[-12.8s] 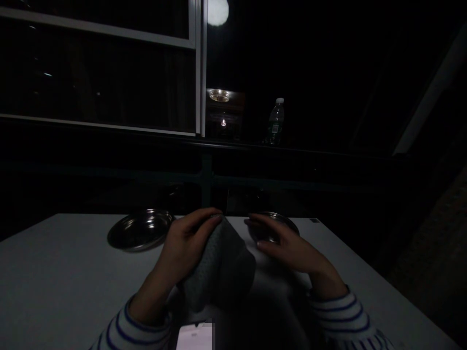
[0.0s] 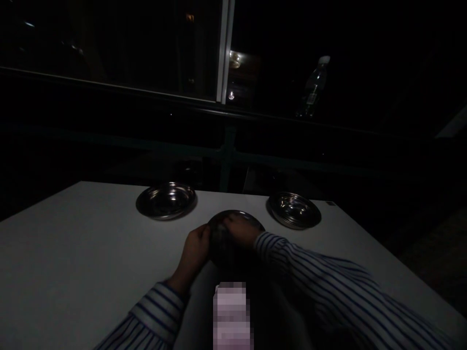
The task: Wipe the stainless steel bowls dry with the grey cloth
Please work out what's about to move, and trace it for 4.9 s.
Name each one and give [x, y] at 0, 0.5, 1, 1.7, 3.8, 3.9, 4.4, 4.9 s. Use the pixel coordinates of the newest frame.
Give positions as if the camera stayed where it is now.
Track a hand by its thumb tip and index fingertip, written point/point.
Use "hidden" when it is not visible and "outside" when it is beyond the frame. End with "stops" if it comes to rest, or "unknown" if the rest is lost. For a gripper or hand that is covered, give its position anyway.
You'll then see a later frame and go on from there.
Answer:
grey cloth: [223, 243] [221, 243] [219, 243] [251, 219] [202, 254] [201, 252] [205, 225] [241, 211]
stainless steel bowl: [236, 238] [236, 240] [232, 233] [232, 238] [226, 233] stops
left hand: [210, 225]/[217, 228] [208, 224]/[213, 226] [205, 224]/[212, 227] [203, 224]/[212, 224] [193, 227]/[203, 226] stops

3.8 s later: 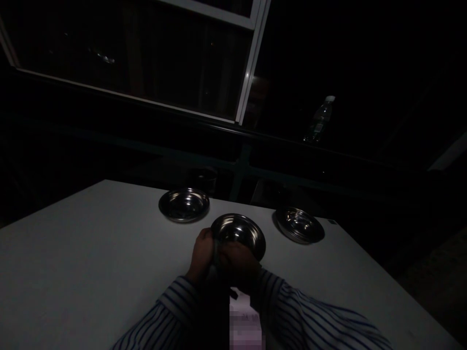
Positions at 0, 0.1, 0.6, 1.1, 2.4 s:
grey cloth: [217, 257] [217, 255] [219, 231] [252, 221] [292, 291]
right hand: [217, 256]/[215, 260] [217, 248]/[214, 253] [218, 223]/[216, 223] [248, 202]/[247, 201] [273, 257]/[271, 265]

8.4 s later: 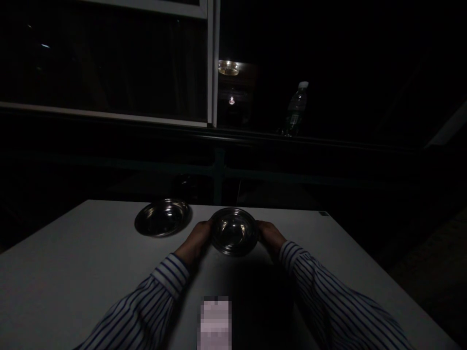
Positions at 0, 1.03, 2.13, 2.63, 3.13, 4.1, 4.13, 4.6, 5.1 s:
grey cloth: [266, 297] [266, 297] [254, 271] [260, 274] [262, 279] [184, 239] [184, 239] hidden hidden
stainless steel bowl: [234, 230] [279, 223] stops
left hand: [220, 217]/[223, 225] [266, 212]/[267, 219] [247, 256]/[243, 250] [217, 262]/[215, 256] [164, 287]/[165, 289] [148, 238]/[152, 240] [147, 237]/[152, 240] [146, 238]/[152, 243] [145, 240]/[149, 247]
right hand: [251, 221]/[249, 228] [298, 212]/[297, 213] [273, 279]/[275, 255] [283, 285]/[283, 265] [269, 288]/[263, 274] [161, 236]/[164, 238] [160, 235]/[163, 237] [156, 237]/[160, 238] [151, 238]/[156, 239]

